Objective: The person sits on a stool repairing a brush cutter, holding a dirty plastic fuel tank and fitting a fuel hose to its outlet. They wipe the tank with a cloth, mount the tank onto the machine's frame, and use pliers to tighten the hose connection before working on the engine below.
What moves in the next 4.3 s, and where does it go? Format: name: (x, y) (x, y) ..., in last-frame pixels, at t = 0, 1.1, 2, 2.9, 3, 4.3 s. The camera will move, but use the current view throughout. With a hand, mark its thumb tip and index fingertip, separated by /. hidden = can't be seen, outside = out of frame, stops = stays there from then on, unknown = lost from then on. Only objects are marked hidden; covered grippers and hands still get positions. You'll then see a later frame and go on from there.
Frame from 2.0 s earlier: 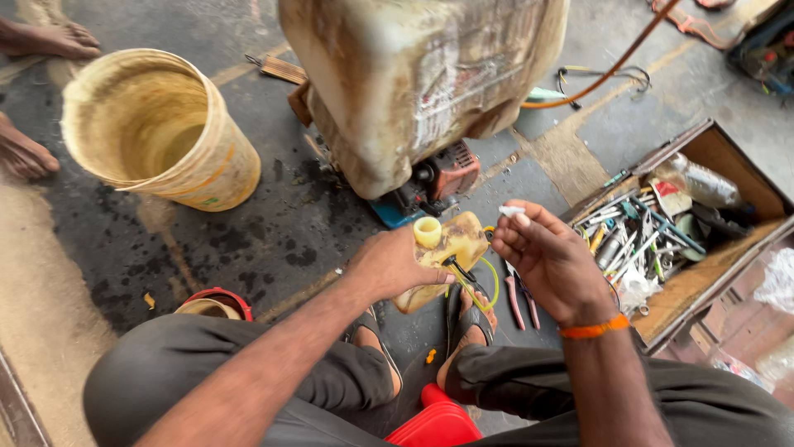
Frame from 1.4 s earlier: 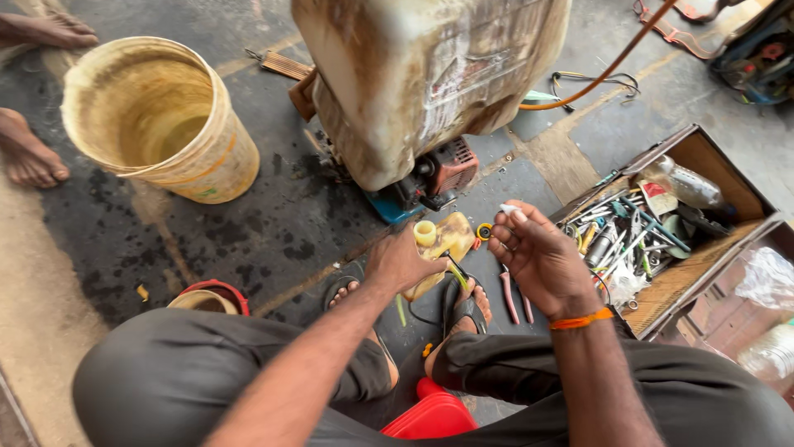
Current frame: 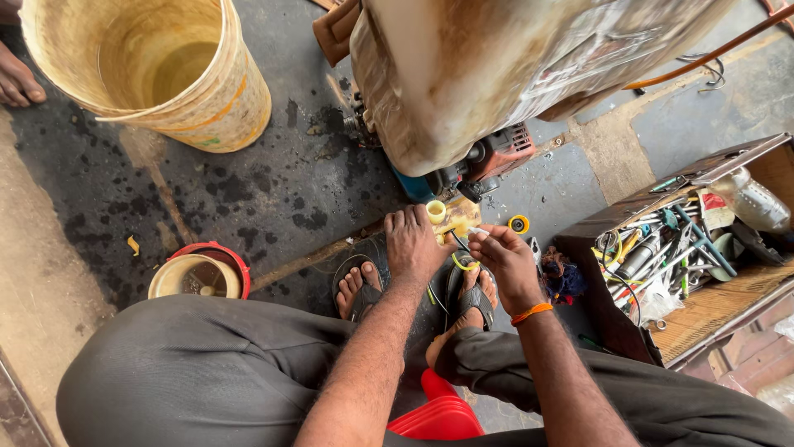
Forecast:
right hand: (485, 235)/(480, 231) (463, 236)/(470, 234) (463, 234)/(470, 235) (463, 234)/(472, 235) (463, 233)/(473, 234) (493, 234)/(489, 233)

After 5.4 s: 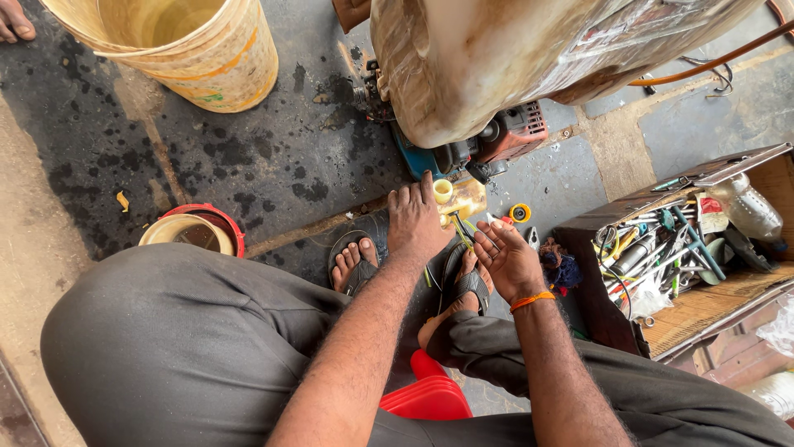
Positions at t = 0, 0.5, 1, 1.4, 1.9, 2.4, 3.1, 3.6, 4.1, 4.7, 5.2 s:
dirty yellow plastic fuel tank: (457, 202) (456, 202) (454, 205) (491, 235) (564, 230) (540, 216) (521, 211) (515, 205) (511, 209) stops
small white glue tube: (491, 220) (471, 217) (506, 211) (606, 192) (724, 250) (622, 227) (589, 216) (583, 215) (585, 208) (586, 210) (586, 201)
yellow and black fuel hoses: (464, 232) (464, 232) (471, 232) (519, 263) (626, 292) (619, 272) (589, 276) (579, 274) (580, 266) (572, 271) (570, 268)
left hand: (451, 227)/(423, 171) (442, 231)/(426, 170) (438, 235)/(428, 189) (470, 259)/(459, 195) (527, 294)/(487, 150) (531, 276)/(471, 135) (524, 275)/(459, 137) (513, 273)/(452, 141) (509, 272)/(453, 143) stops
right hand: (500, 225)/(495, 223) (471, 219)/(472, 217) (512, 217)/(509, 214) (614, 202)/(607, 194) (723, 273)/(731, 230) (621, 238)/(639, 212) (586, 227)/(604, 203) (584, 223)/(604, 199) (588, 219)/(607, 199) (585, 216)/(603, 196) (589, 205)/(611, 189)

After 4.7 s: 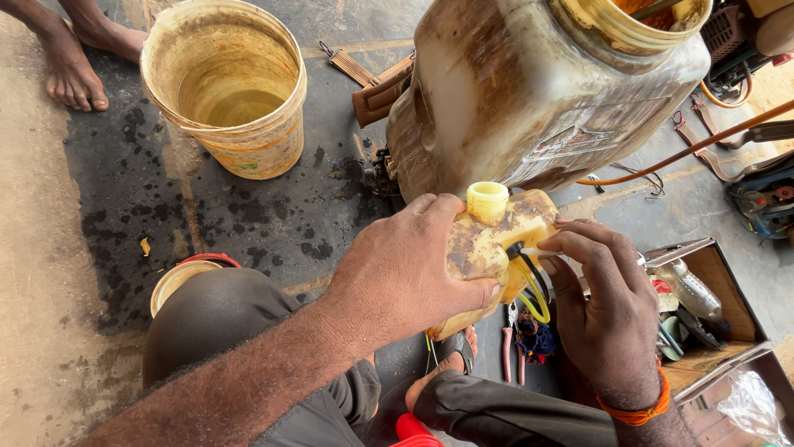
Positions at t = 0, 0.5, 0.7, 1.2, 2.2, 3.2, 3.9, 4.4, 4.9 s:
dirty yellow plastic fuel tank: (494, 251) (492, 249) (489, 250) (490, 249) (496, 247) (524, 248) (510, 232) (501, 223) (502, 223)
small white glue tube: (542, 252) (537, 246) (542, 245) (687, 232) hidden hidden (515, 314) (514, 322) (513, 331)
yellow and black fuel hoses: (535, 291) (533, 288) (526, 288) (532, 286) (531, 287) (556, 296) (542, 270) (535, 265) (532, 264)
left hand: (493, 292)/(455, 206) (491, 289)/(454, 204) (486, 290)/(450, 207) (477, 286)/(449, 202) (485, 283)/(456, 200) (503, 302)/(483, 208) (491, 279)/(472, 200) (482, 268)/(464, 193) (480, 272)/(466, 187)
right hand: (542, 257)/(551, 242) (544, 249)/(556, 238) (547, 256)/(558, 240) (602, 263)/(587, 250) (535, 278)/(541, 268) (484, 321)/(485, 317) (483, 338)/(489, 338) (484, 329)/(485, 327) (491, 314)/(496, 316)

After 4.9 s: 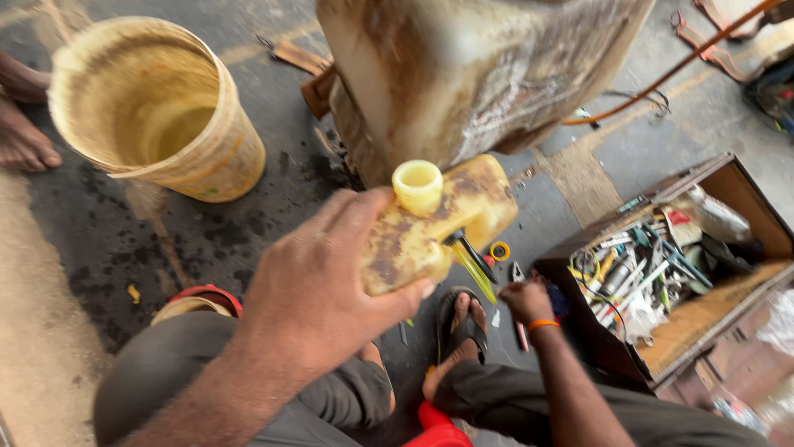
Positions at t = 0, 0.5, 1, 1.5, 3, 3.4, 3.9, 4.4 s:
dirty yellow plastic fuel tank: (437, 226) (445, 232) (417, 207) (416, 205) (442, 228) (455, 244) (453, 240) (430, 222)
yellow and black fuel hoses: (478, 267) (486, 274) (483, 272) (480, 272) (490, 302) (481, 291) (489, 295) (485, 284)
left hand: (420, 287)/(388, 193) (432, 295)/(398, 203) (410, 269)/(365, 181) (406, 271)/(364, 172) (425, 288)/(386, 194) (436, 303)/(406, 213) (437, 296)/(406, 204) (420, 282)/(388, 186)
right hand: (495, 287)/(502, 287) (504, 290)/(505, 263) (510, 312)/(497, 301) (523, 306)/(512, 304) (521, 343)/(510, 321) (504, 308)/(488, 327) (506, 294)/(499, 322) (517, 323)/(513, 325)

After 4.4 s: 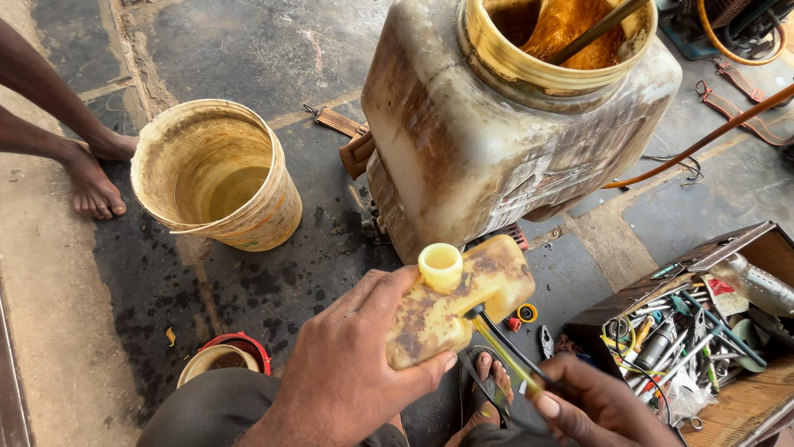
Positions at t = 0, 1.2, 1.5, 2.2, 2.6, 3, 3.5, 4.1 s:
dirty yellow plastic fuel tank: (458, 302) (492, 324) (489, 321) (462, 295) stops
yellow and black fuel hoses: (511, 355) (526, 379) (527, 379) (523, 357) (526, 352) (524, 355) stops
left hand: (447, 360)/(419, 264) (469, 386)/(446, 282) (463, 381)/(443, 282) (450, 356)/(419, 262) (454, 354)/(425, 257) (453, 353)/(421, 259) stops
right hand: (546, 401)/(542, 402) (579, 410)/(574, 411) (579, 411)/(572, 408) (577, 412)/(568, 391) (593, 407)/(582, 388) (596, 405)/(587, 389) (599, 405)/(591, 390) (590, 410)/(579, 389)

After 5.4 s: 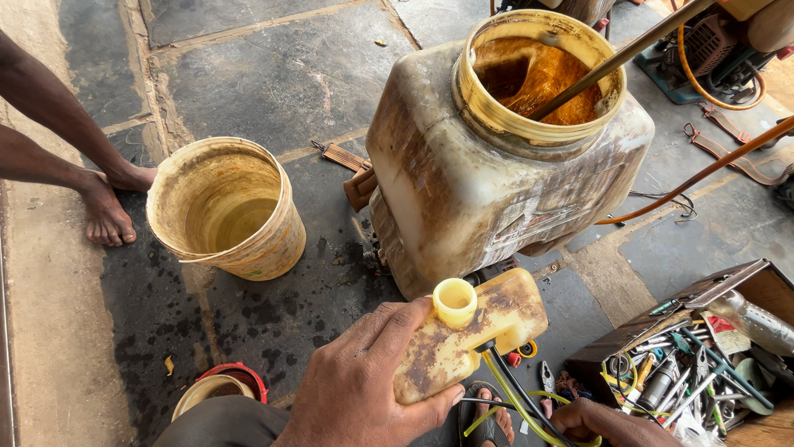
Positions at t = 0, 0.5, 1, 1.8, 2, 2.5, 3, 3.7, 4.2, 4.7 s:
dirty yellow plastic fuel tank: (469, 335) (467, 332) (446, 318) (450, 318) (450, 317) (455, 324) (453, 323) (454, 323) (453, 321) (435, 310)
yellow and black fuel hoses: (521, 400) (520, 395) (515, 383) (518, 387) (519, 389) (522, 392) (519, 392) (520, 394) (519, 389) (508, 377)
left hand: (455, 392)/(424, 297) (453, 390)/(422, 295) (439, 374)/(406, 279) (437, 379)/(406, 286) (436, 377)/(404, 287) (442, 384)/(412, 291) (440, 382)/(410, 288) (440, 382)/(412, 292) (441, 378)/(410, 287) (426, 365)/(393, 282)
right hand: (563, 443)/(555, 427) (571, 443)/(561, 444) (578, 442)/(560, 421) (564, 423)/(558, 433) (567, 404)/(561, 444) (576, 417)/(567, 433) (582, 443)/(570, 436) outside/(554, 421) (574, 433)/(562, 414) (573, 433)/(563, 417)

